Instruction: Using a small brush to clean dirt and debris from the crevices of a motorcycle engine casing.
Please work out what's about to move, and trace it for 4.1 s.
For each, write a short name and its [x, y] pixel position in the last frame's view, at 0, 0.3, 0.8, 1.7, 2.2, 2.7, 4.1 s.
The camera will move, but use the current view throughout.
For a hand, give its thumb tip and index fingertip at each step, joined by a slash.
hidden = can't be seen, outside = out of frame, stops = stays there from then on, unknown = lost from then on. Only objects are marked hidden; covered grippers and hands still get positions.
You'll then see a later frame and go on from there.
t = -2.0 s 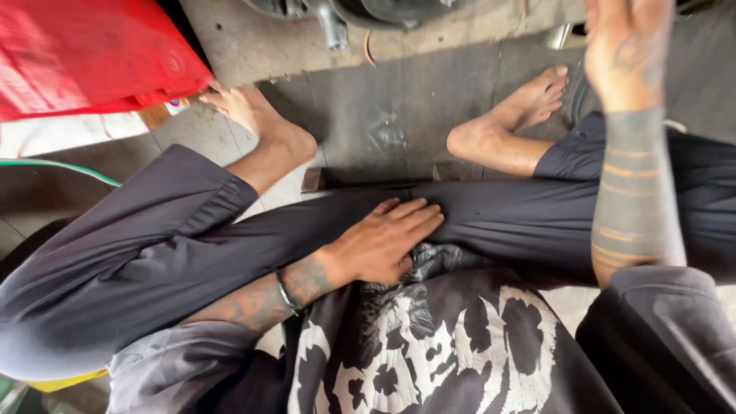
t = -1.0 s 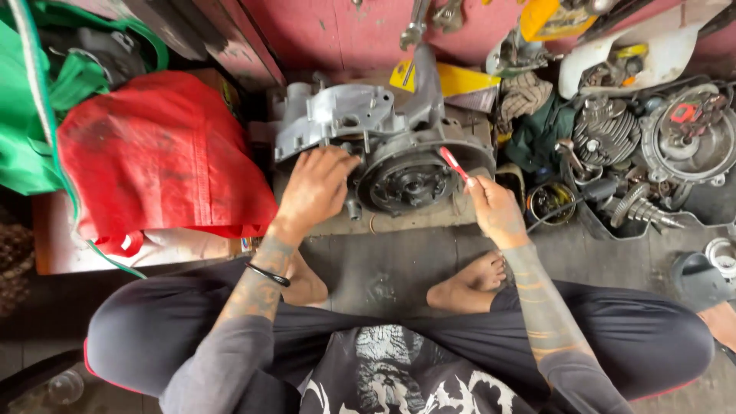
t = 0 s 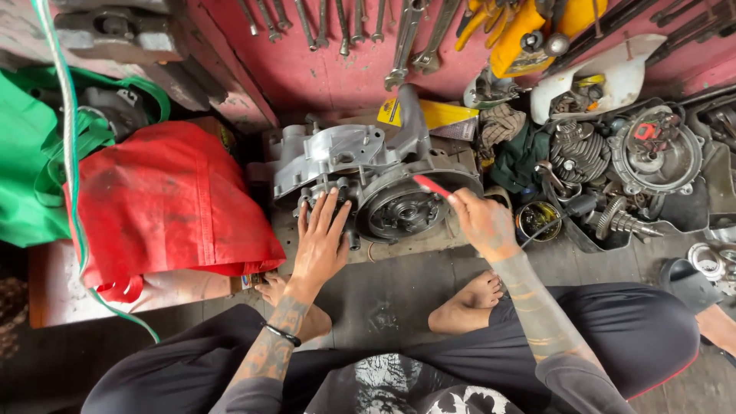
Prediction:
red toothbrush: [440, 191] [429, 195] [427, 202] [434, 203] [433, 205] [445, 195] [468, 187]
right hand: [453, 200]/[454, 207] [442, 205]/[445, 207] [444, 205]/[443, 207] [449, 209]/[447, 208] [452, 207]/[449, 206] [459, 202]/[457, 208] [482, 198]/[479, 209]

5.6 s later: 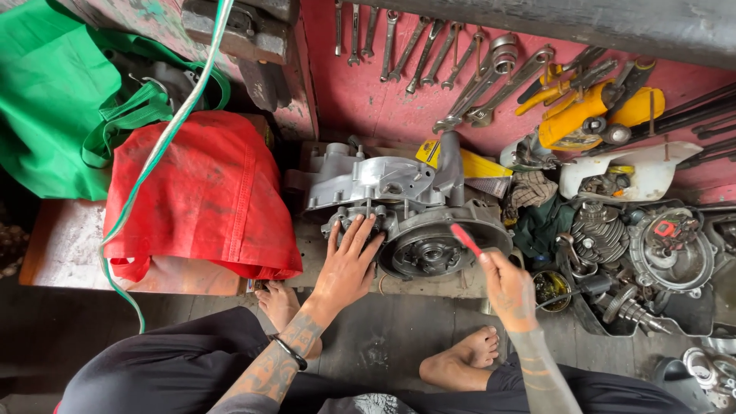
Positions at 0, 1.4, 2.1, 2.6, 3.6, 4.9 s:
right hand: [484, 257]/[482, 261] [490, 258]/[488, 260] [483, 260]/[480, 265] [480, 263]/[478, 272] [494, 258]/[493, 269] [483, 267]/[487, 280]

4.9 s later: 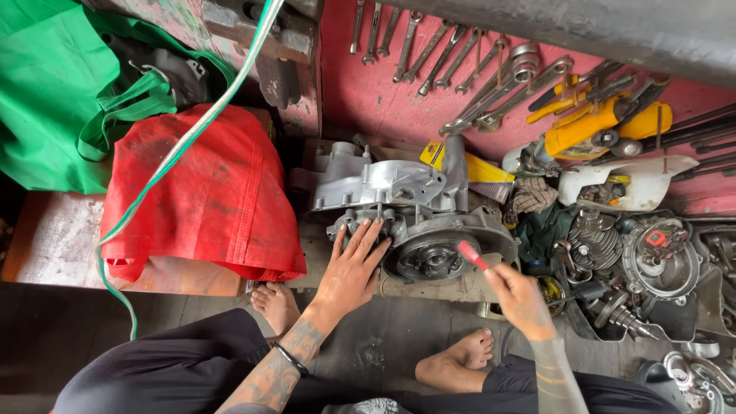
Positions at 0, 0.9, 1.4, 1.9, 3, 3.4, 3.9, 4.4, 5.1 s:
red toothbrush: [478, 262] [488, 253] [478, 264] [483, 263] [533, 250] [553, 249] [557, 262] [519, 263] [528, 252]
right hand: [485, 275]/[488, 287] [496, 268]/[493, 281] [496, 267]/[493, 285] [499, 271]/[491, 284] [537, 273]/[535, 268] [556, 268]/[549, 271] [565, 280]/[560, 284] [541, 270]/[532, 279] [539, 269]/[530, 277]

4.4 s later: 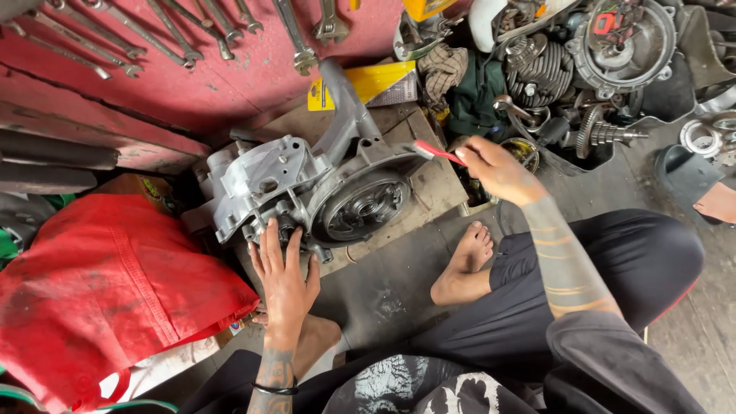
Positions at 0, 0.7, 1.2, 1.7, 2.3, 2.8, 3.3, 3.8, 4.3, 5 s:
red toothbrush: [446, 155] [447, 140] [443, 152] [426, 144] [428, 151] [439, 144] [446, 143] [444, 142] [442, 142] [435, 140]
right hand: [467, 149]/[468, 160] [464, 150]/[464, 160] [455, 153]/[460, 167] [445, 151]/[442, 160] [451, 155]/[448, 163] [455, 153]/[454, 152] [464, 146]/[476, 160] [462, 148]/[469, 160] [461, 148]/[464, 151] [454, 147]/[457, 143]

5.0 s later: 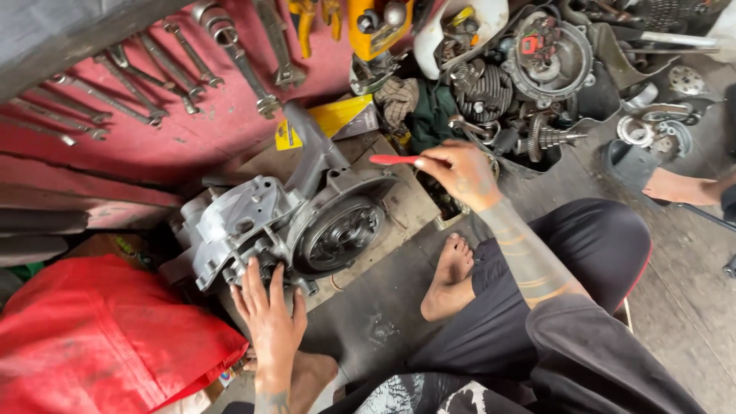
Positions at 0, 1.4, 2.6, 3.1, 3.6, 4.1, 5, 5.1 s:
red toothbrush: [404, 160] [376, 165] [375, 160] [375, 158] [369, 162] [361, 167] [362, 157] [358, 163]
right hand: [422, 164]/[425, 160] [392, 166]/[390, 163] [390, 159]/[390, 155] [390, 161]/[391, 154] [387, 161]/[387, 154] [380, 163]/[378, 158] [377, 158]/[374, 153] [374, 164]/[372, 158]

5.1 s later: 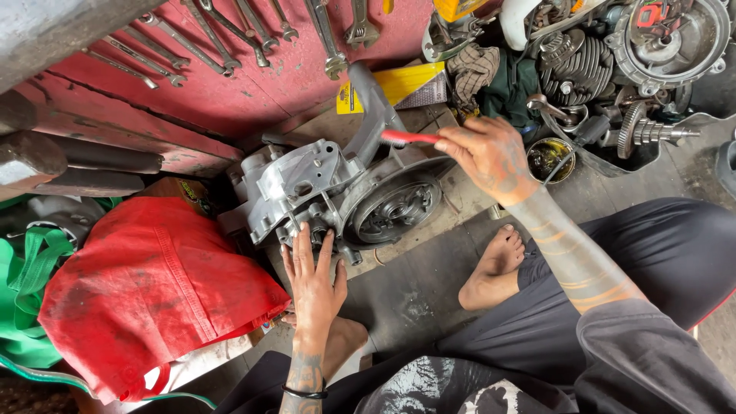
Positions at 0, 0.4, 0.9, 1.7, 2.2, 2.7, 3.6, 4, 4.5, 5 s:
red toothbrush: [420, 138] [413, 153] [435, 130] [430, 143] [435, 137] [429, 148] [443, 132] [446, 128] [430, 149] [441, 129]
right hand: [438, 142]/[436, 135] [437, 148]/[431, 138] [453, 133]/[449, 126] [452, 141]/[446, 135] [456, 138]/[453, 130] [451, 144]/[447, 138] [463, 137]/[464, 128] [461, 131]/[462, 123] [452, 142]/[450, 134] [455, 133]/[455, 122]

